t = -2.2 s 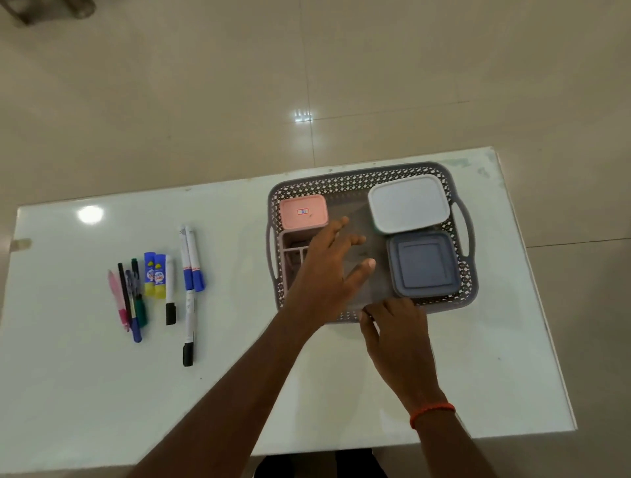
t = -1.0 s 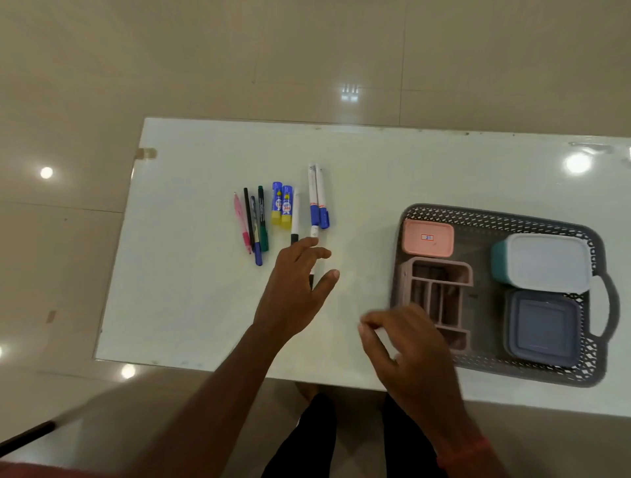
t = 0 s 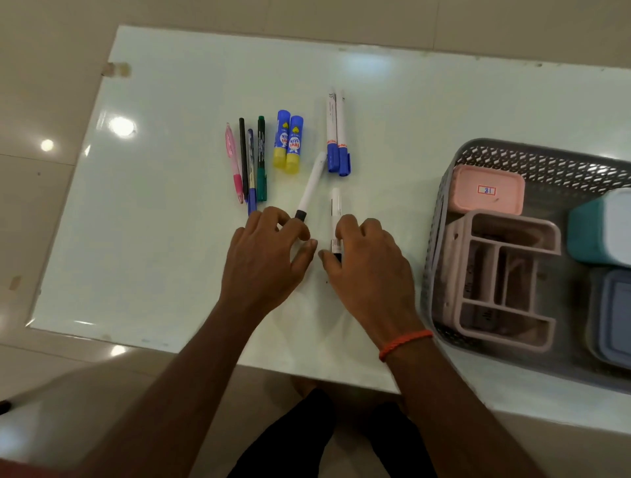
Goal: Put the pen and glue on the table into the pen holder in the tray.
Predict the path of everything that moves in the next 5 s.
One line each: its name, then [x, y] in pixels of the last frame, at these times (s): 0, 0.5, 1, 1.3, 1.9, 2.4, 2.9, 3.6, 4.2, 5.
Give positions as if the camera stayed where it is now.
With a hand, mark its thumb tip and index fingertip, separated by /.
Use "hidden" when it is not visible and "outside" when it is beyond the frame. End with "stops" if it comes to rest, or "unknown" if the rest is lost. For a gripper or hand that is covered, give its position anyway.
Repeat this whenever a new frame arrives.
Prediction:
white marker with black cap: [311, 187] [308, 219] [325, 296] [379, 313] [500, 336] [535, 317] [506, 317] [470, 317] stops
white marker with black cap: [335, 222] [344, 223] [396, 248] [446, 271] [601, 344] [561, 325] [545, 327] stops
white marker with blue cap: [332, 132] [332, 132] [332, 132] [332, 132] [332, 132] [332, 132] [332, 132] [328, 129] [326, 199] [537, 293]
white marker with blue cap: [342, 134] [342, 134] [342, 134] [342, 134] [342, 134] [342, 134] [342, 134] [342, 127] [413, 174] [599, 300]
left hand: [313, 243]/[299, 236] [306, 248]/[289, 257] [335, 326]/[312, 333] [405, 345]/[376, 351] [563, 355]/[511, 320] [567, 336]/[565, 291] [370, 253]/[374, 224] [340, 199]/[332, 154] [329, 209]/[325, 204] [587, 286]/[568, 254]
right hand: [323, 248]/[343, 223] [335, 256]/[358, 219] [356, 309]/[370, 300] [416, 325]/[434, 310] outside [557, 315]/[572, 302] [364, 297]/[362, 284] [337, 204]/[344, 153] [351, 235]/[360, 218] outside

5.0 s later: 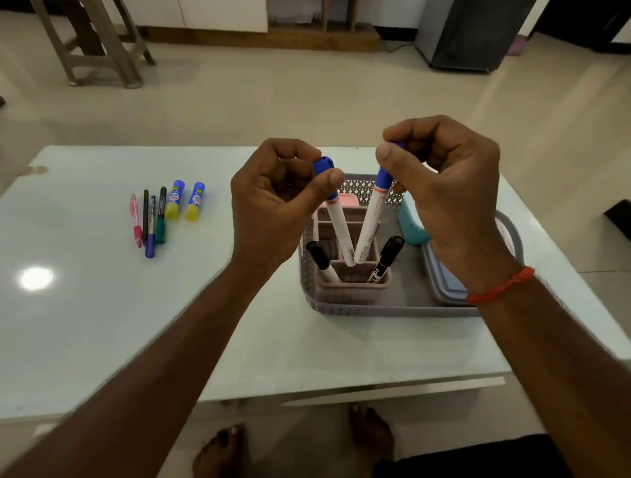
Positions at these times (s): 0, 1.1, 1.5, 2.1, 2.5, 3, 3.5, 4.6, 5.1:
white marker with blue cap: [336, 212] [335, 265] stops
white marker with blue cap: [374, 209] [345, 254] stops
blue and yellow glue stick: [175, 199] [175, 199] [175, 199] [168, 190] [173, 203] [197, 219] [272, 199] hidden hidden
blue and yellow glue stick: [195, 201] [195, 201] [195, 201] [191, 195] [195, 211] [213, 247] [325, 186] [351, 236] [349, 234]
left hand: [336, 177]/[317, 160] [311, 257]/[295, 233] [185, 241]/[183, 241] [186, 234]/[176, 198] [184, 231]/[182, 221] [187, 240]/[198, 228] [273, 203]/[270, 190] [344, 229]/[342, 223] [273, 212]/[268, 213]
right hand: [385, 147]/[390, 137] [306, 218]/[316, 208] [140, 245]/[168, 254] [188, 224]/[179, 195] [188, 218]/[203, 223] [215, 245]/[213, 235] [332, 181]/[325, 177] [355, 246]/[345, 213] [267, 181]/[282, 184]

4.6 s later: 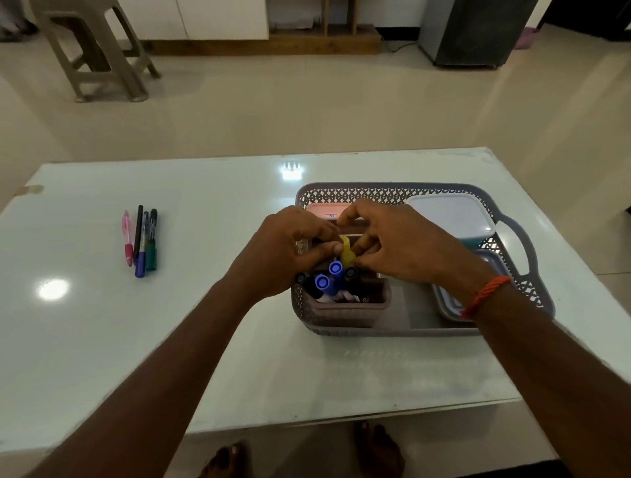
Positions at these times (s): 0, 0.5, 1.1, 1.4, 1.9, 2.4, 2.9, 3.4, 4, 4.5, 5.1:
clear pen with blue cap: [143, 244] [143, 244] [143, 244] [139, 242] [152, 247] [164, 254] [220, 204] [330, 195] [379, 225] stops
green pen: [152, 240] [152, 240] [152, 240] [152, 240] [179, 233] [191, 253] [315, 167] [382, 185] [372, 208] stops
pink pen: [127, 238] [127, 238] [127, 238] [127, 238] [127, 238] [127, 238] [127, 238] [127, 238] [127, 238] [127, 238] [147, 218]
left hand: [337, 245]/[336, 238] [261, 229]/[257, 230] [141, 272]/[135, 262] [144, 269]/[139, 258] [134, 280]/[138, 270] [142, 274]/[132, 270] [178, 183]/[161, 174] [314, 162]/[296, 150] [355, 210]/[355, 190] [234, 212]/[236, 219] [174, 245]/[147, 233]
right hand: [350, 263]/[339, 227] [243, 203]/[262, 204] [152, 299]/[166, 264] [137, 288]/[144, 245] [160, 277]/[178, 262] [187, 245]/[186, 225] [322, 134]/[325, 116] [400, 159]/[405, 143] [391, 184]/[383, 163] [224, 199]/[219, 197] [137, 275]/[154, 273]

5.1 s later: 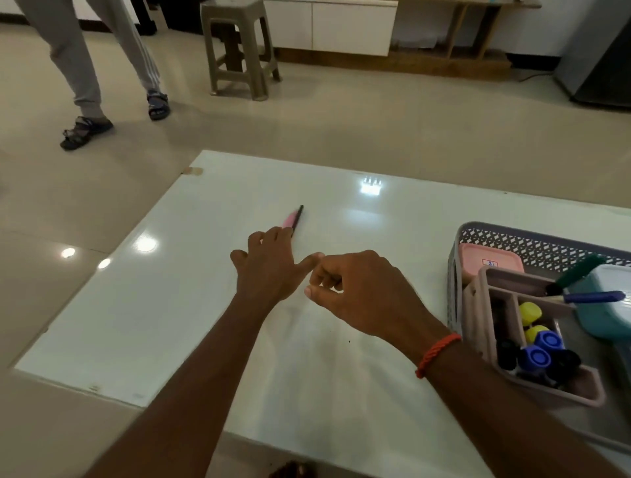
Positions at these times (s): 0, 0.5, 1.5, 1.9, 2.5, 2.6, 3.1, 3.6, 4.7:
clear pen with blue cap: [584, 298] [584, 298] [584, 298] [584, 298] [584, 298] [584, 298] [591, 299] [519, 277] [498, 261]
green pen: [576, 274] [576, 274] [576, 274] [576, 274] [576, 274] [576, 274] [576, 274] [507, 267] [511, 267]
pink pen: [290, 220] [321, 254] [328, 244] [358, 214] [513, 239] [514, 245] [496, 264] [495, 260] [489, 260]
thin black pen: [297, 219] [323, 267] [336, 301] [414, 252] [597, 243] [578, 255] [547, 273] [500, 261] [501, 271]
left hand: [317, 254]/[288, 235] [298, 264]/[312, 260] [317, 261]/[310, 260] [380, 213]/[363, 202] [531, 226]/[521, 212] [533, 230]/[525, 215] [509, 261]/[489, 238] [504, 268]/[487, 242] [504, 269]/[455, 250]
right hand: [305, 284]/[315, 285] [330, 293]/[327, 263] [351, 308]/[351, 301] [428, 227]/[437, 241] outside [611, 230]/[615, 205] [573, 308]/[567, 242] [534, 284]/[529, 243] [616, 238]/[618, 230]

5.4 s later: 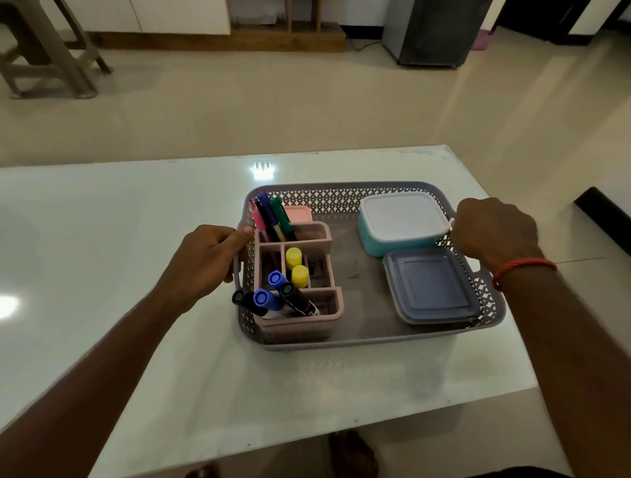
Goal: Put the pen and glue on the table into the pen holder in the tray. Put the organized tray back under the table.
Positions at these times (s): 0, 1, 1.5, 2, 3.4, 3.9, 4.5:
gray perforated tray: [363, 264] [255, 248] [211, 209] outside hidden hidden hidden
white marker with black cap: [250, 304] [100, 296] [38, 266] hidden hidden hidden hidden
white marker with black cap: [298, 300] [167, 291] [119, 264] outside hidden hidden hidden
white marker with blue cap: [271, 303] [127, 296] [72, 270] hidden hidden hidden hidden
white marker with blue cap: [280, 283] [142, 276] [93, 248] outside hidden hidden hidden
blue and yellow glue stick: [300, 276] [179, 268] [133, 234] outside hidden hidden hidden
blue and yellow glue stick: [294, 258] [175, 251] [134, 219] outside hidden hidden hidden
clear pen with blue cap: [270, 217] [147, 209] [106, 183] outside hidden hidden hidden
green pen: [282, 218] [162, 211] [123, 187] outside hidden hidden hidden
pink pen: [258, 219] [132, 214] [91, 188] outside hidden hidden hidden
thin black pen: [264, 218] [139, 212] [99, 186] hidden hidden hidden hidden
right hand: [462, 224]/[467, 221] [348, 189]/[357, 203] [322, 165]/[334, 183] outside unknown

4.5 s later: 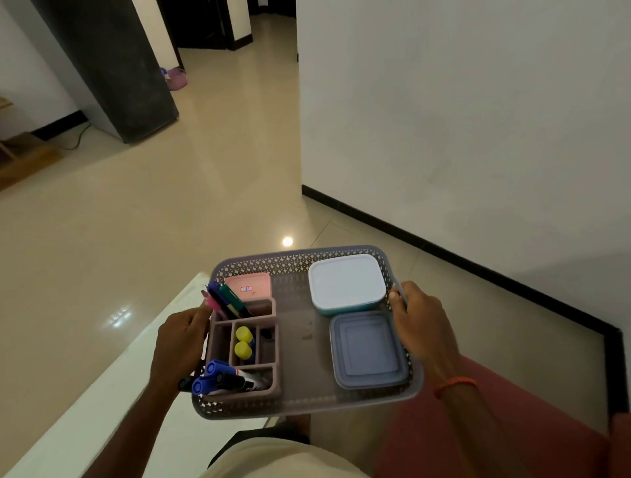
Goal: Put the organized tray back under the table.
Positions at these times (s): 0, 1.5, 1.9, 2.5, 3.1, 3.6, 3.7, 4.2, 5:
gray perforated tray: [306, 330] [370, 173] [345, 144] [305, 112] [266, 92] [218, 84] [209, 86] [167, 81] [77, 92]
white marker with black cap: [187, 384] [315, 208] [299, 179] [280, 142] [255, 119] [214, 114] [201, 113] [168, 104] [93, 112]
white marker with black cap: [239, 382] [341, 206] [323, 175] [297, 138] [267, 114] [224, 107] [213, 107] [177, 99] [98, 107]
white marker with blue cap: [208, 385] [326, 208] [309, 178] [287, 141] [260, 117] [219, 112] [207, 111] [172, 102] [96, 110]
white marker with blue cap: [223, 371] [330, 201] [312, 172] [288, 136] [259, 114] [217, 108] [205, 108] [169, 100] [91, 109]
blue and yellow glue stick: [244, 351] [336, 191] [317, 163] [288, 129] [257, 108] [212, 103] [202, 103] [165, 96] [84, 106]
blue and yellow glue stick: [245, 335] [334, 182] [313, 157] [283, 124] [251, 105] [205, 100] [194, 99] [157, 94] [75, 106]
clear pen with blue cap: [223, 299] [314, 163] [293, 141] [262, 114] [229, 97] [182, 95] [171, 94] [134, 92] [47, 106]
green pen: [235, 301] [321, 164] [299, 141] [267, 113] [233, 96] [187, 94] [176, 93] [138, 91] [51, 105]
pink pen: [213, 304] [309, 165] [289, 144] [260, 116] [229, 100] [182, 97] [171, 97] [135, 94] [50, 108]
left hand: [207, 300]/[207, 333] [298, 172]/[309, 190] [281, 151]/[291, 166] [254, 124]/[267, 133] [223, 107]/[238, 116] [176, 105]/[193, 111] [167, 103]/[184, 110] [129, 99]/[148, 104] [46, 117]/[68, 121]
right hand: [394, 289]/[397, 299] [418, 142]/[419, 149] [381, 114]/[384, 119] [324, 85]/[326, 87] [274, 60]/[282, 66] [224, 55]/[232, 57] [216, 57]/[224, 60] [164, 55]/[174, 57] [62, 64]/[72, 66]

